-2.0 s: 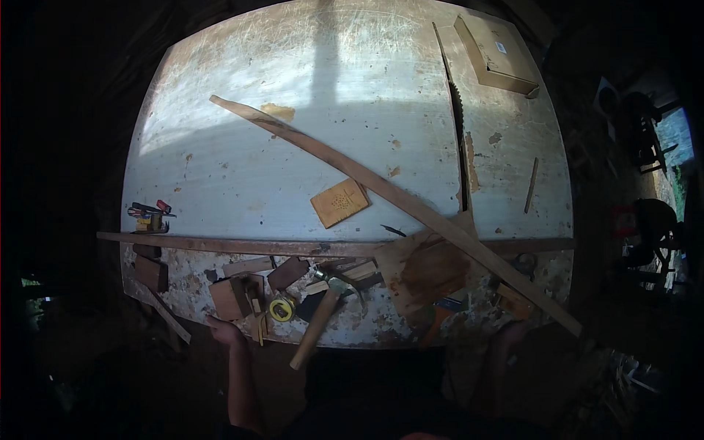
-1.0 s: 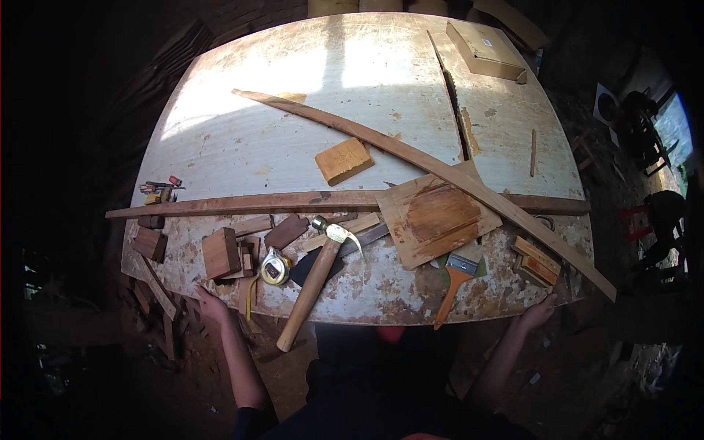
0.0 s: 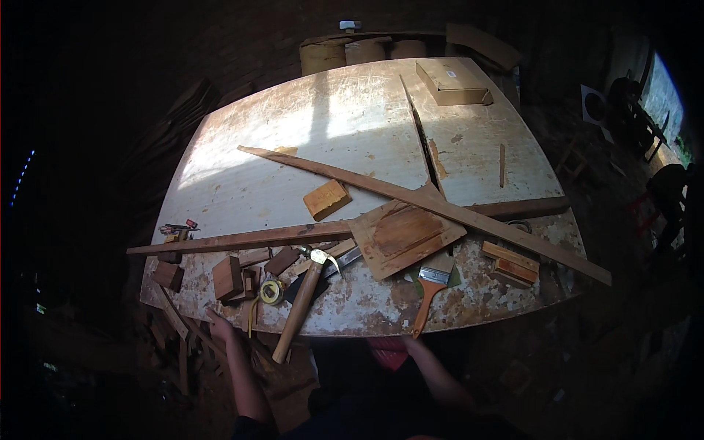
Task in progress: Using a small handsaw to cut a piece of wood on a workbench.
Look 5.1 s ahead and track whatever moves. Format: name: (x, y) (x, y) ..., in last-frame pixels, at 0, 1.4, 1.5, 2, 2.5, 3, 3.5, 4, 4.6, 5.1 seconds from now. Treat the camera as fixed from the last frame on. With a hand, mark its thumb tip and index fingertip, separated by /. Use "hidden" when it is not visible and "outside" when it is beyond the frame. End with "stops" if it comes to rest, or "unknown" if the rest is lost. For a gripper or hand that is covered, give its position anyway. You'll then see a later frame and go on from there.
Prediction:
claw hammer with wooden handle: (305, 295) (305, 295) (305, 295) (305, 295) (305, 295) (305, 295) (303, 291) (304, 298) (323, 303) (324, 303)
left hand: (206, 307)/(219, 313) (332, 341)/(334, 341) (340, 336)/(341, 335) (381, 322)/(379, 317) (389, 345)/(386, 335) (333, 371)/(333, 360) (295, 336)/(281, 319) (295, 341)/(286, 325) (311, 345)/(301, 328) (314, 344)/(304, 323)
right hand: (411, 323)/(407, 318) (394, 334)/(394, 335) (393, 330)/(394, 332) (397, 323)/(399, 324) (386, 342)/(390, 340) (375, 344)/(378, 343) (416, 353)/(416, 351) (483, 342)/(484, 333) (439, 278)/(455, 248) (421, 264)/(436, 239)

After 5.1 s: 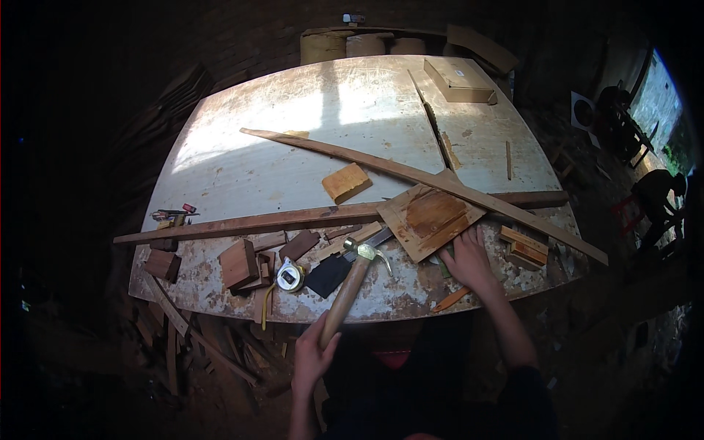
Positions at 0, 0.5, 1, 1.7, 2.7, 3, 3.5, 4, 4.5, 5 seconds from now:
claw hammer with wooden handle: (348, 290) (349, 287) (347, 286) (345, 287) (505, 305) (505, 291) (495, 278) (492, 282) stops
paintbrush with orange handle: (455, 296) (455, 296) (455, 296) (455, 296) (471, 284) (452, 298) (303, 208) (313, 222) stops
green sandpaper piece: (445, 254) (445, 254) (445, 254) (445, 254) (445, 254) (445, 254) (445, 254) (460, 261) (435, 295) (309, 196)
left hand: (338, 334)/(326, 313) (340, 330)/(327, 308) (340, 330)/(327, 306) (344, 332)/(329, 310) (451, 313)/(452, 291) (430, 315)/(435, 297) (283, 239)/(277, 224) (443, 279)/(434, 277) (420, 296)/(410, 303) (312, 238)/(294, 229)
right hand: (441, 250)/(454, 227) (443, 247)/(457, 224) (509, 231)/(521, 213) (473, 266)/(476, 247) (491, 305)/(494, 289) (487, 295)/(492, 278) (478, 285)/(483, 272) stops

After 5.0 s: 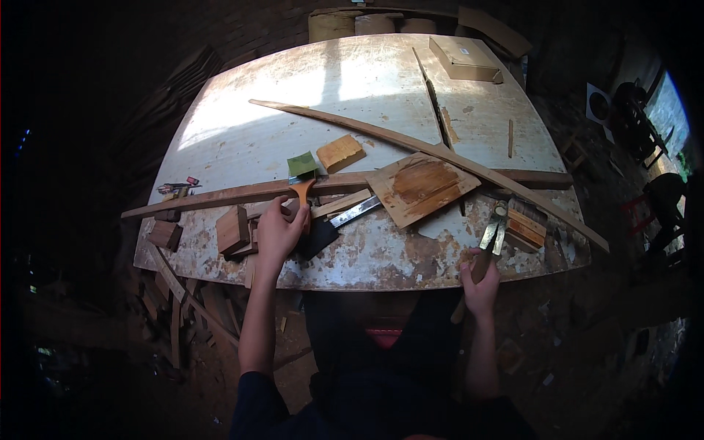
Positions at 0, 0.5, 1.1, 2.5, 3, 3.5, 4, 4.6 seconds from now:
paintbrush with orange handle: (301, 188) (302, 171) stops
green sandpaper piece: (301, 164) (317, 142) stops
short light wooden strip: (339, 205) (339, 205) (339, 205) (338, 204) (349, 256) (371, 254) stops
left hand: (302, 205)/(287, 197) (300, 200)/(291, 186) (327, 204)/(315, 207) (311, 219)/(315, 195) (320, 266)/(316, 243) (355, 225)/(351, 220) (355, 226)/(349, 225) (358, 234)/(356, 229)

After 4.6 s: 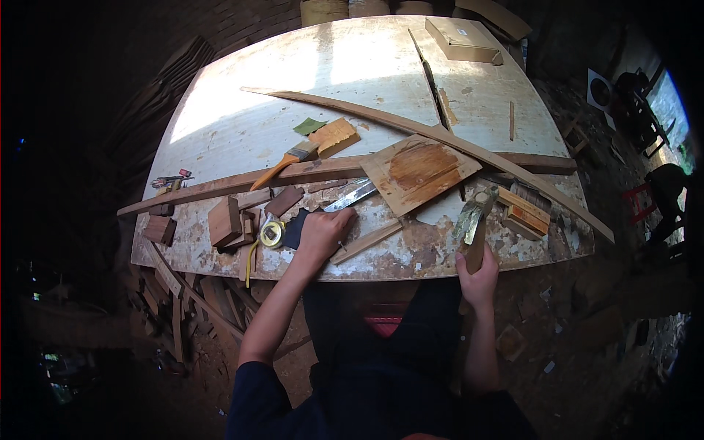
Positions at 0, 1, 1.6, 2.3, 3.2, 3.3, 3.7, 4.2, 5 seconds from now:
claw hammer with wooden handle: (473, 251) (472, 251) (472, 251) (473, 251) (478, 252) (473, 260) (410, 283) (420, 282) (443, 287)
short light wooden strip: (367, 241) (367, 241) (367, 241) (367, 241) (361, 242) (363, 237) (366, 235) (368, 232) (344, 243)
left hand: (353, 220)/(351, 216) (353, 218)/(352, 211) (353, 216)/(351, 211) (337, 226)/(339, 221) (350, 268)/(339, 251) (356, 267)/(343, 250) (347, 260)/(339, 245) (387, 263)/(387, 245) (363, 279)/(360, 275)
right hand: (460, 255)/(469, 244) (459, 255)/(469, 244) (458, 255)/(468, 243) (459, 255)/(469, 242) (462, 257)/(472, 241) (455, 269)/(464, 247) (401, 304)/(395, 272) (407, 299)/(406, 265) (429, 302)/(433, 267)

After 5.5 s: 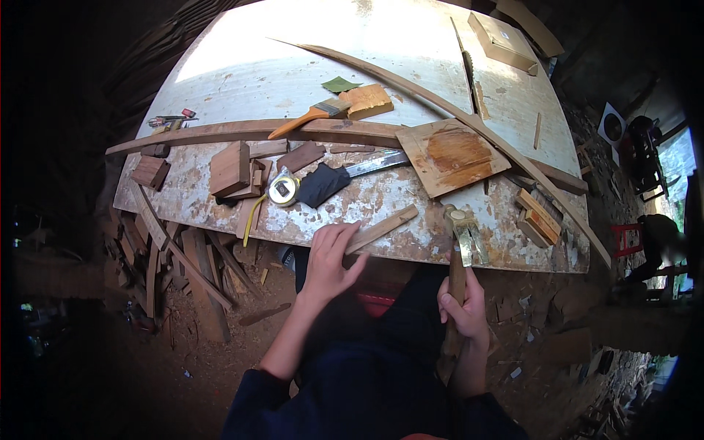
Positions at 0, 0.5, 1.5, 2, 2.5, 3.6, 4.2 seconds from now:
claw hammer with wooden handle: (456, 275) (456, 280) (448, 284) (484, 293) (491, 292) (459, 243) (459, 266)
left hand: (357, 252)/(359, 235) (372, 237)/(368, 222) (372, 237)/(369, 224) (372, 238)/(369, 223) (373, 237)/(369, 221) (375, 237)/(371, 222) (379, 241)/(375, 225)
right hand: (441, 296)/(448, 258) (447, 287)/(443, 269) (440, 295)/(440, 278) (462, 313)/(460, 286) (466, 309)/(465, 287) (455, 251)/(456, 249) (451, 272)/(457, 267)

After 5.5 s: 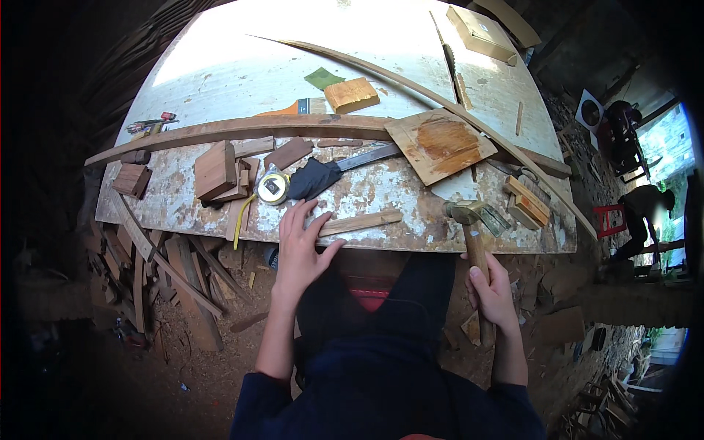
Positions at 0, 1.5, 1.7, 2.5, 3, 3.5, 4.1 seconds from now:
claw hammer with wooden handle: (477, 262) (446, 267) (420, 268) (398, 279) (387, 250) (390, 255) (390, 248)
short light wooden strip: (360, 222) (354, 210) (351, 213) (336, 217) (321, 207) stops
left hand: (342, 240)/(331, 218) (365, 195)/(361, 223) (365, 196)/(359, 223) (309, 179)/(318, 206) (284, 154)/(293, 176) (289, 156)/(297, 178) (291, 156)/(299, 178)
right hand: (471, 268)/(464, 258) (431, 278)/(423, 270) (414, 277)/(409, 269) (391, 288)/(391, 277) (383, 263)/(385, 246) (380, 268)/(383, 249) (383, 261)/(386, 245)

